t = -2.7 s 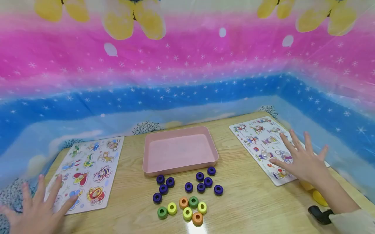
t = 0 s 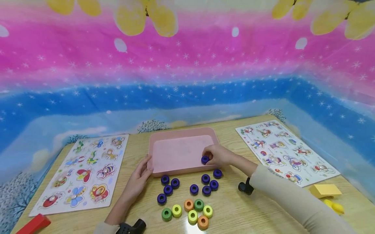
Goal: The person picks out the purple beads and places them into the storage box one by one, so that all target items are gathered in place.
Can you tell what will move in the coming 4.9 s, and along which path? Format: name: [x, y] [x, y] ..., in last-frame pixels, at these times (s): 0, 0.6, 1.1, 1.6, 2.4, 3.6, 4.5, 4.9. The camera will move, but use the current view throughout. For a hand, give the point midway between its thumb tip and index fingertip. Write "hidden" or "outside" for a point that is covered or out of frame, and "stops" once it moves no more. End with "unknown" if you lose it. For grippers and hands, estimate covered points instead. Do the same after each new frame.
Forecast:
purple bead: [214, 185] [214, 185] [214, 185] [216, 183] [205, 149] stops
purple bead: [217, 174] [217, 174] [217, 174] [217, 174] [217, 174] [217, 174] [214, 177] [208, 147]
right hand: [206, 161] [212, 158] [217, 185] [217, 183] [206, 151] [228, 167] [216, 177] [209, 149]

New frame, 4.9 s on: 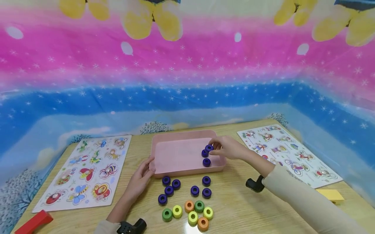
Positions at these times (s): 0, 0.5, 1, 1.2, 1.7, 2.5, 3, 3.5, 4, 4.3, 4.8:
purple bead: [206, 181] [206, 181] [206, 181] [206, 181] [206, 181] [198, 163] [195, 162] stops
purple bead: [207, 193] [207, 193] [207, 193] [207, 193] [207, 193] [207, 193] [207, 193] [207, 193] [207, 193] [206, 193] [199, 159]
right hand: [211, 150] [207, 145] [208, 143] [208, 146] [209, 178] [200, 164] [196, 162] [198, 159] [207, 189] [207, 194] [200, 162]

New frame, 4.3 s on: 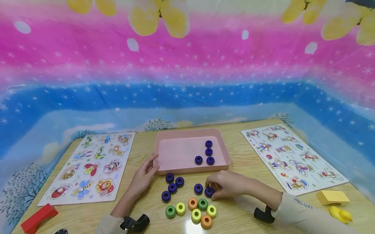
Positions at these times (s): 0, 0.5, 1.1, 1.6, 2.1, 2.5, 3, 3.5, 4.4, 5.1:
purple bead: [209, 192] [203, 157] [198, 151] stops
purple bead: [198, 189] [198, 189] [198, 189] [198, 189] [198, 189] [197, 189] [197, 151] [199, 141] stops
right hand: [210, 193] [204, 160] [199, 151] [202, 151] [203, 184] [199, 190] [198, 152] [199, 142] [195, 155] [181, 185]

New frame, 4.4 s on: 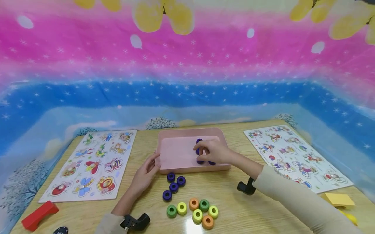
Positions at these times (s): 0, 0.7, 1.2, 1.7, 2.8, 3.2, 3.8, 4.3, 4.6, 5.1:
purple bead: [181, 181] [182, 182] [184, 165] [190, 161] stops
purple bead: [174, 187] [174, 187] [174, 187] [174, 187] [174, 187] [177, 187] [187, 147] stops
right hand: [197, 154] [183, 185] [185, 166] [191, 161] [175, 188] [179, 187] [188, 149] [190, 148] [188, 149] [176, 189]

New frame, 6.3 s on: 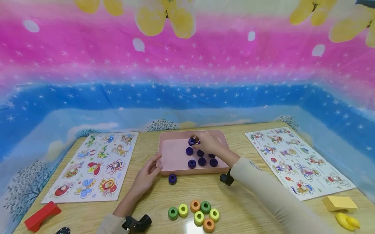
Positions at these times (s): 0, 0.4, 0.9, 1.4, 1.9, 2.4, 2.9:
purple bead: [172, 179] [172, 179] [172, 179] [172, 179] [170, 180] [170, 187] [174, 158]
right hand: [192, 143] [191, 141] [189, 142] [183, 176] [175, 183] [171, 187] [175, 162]

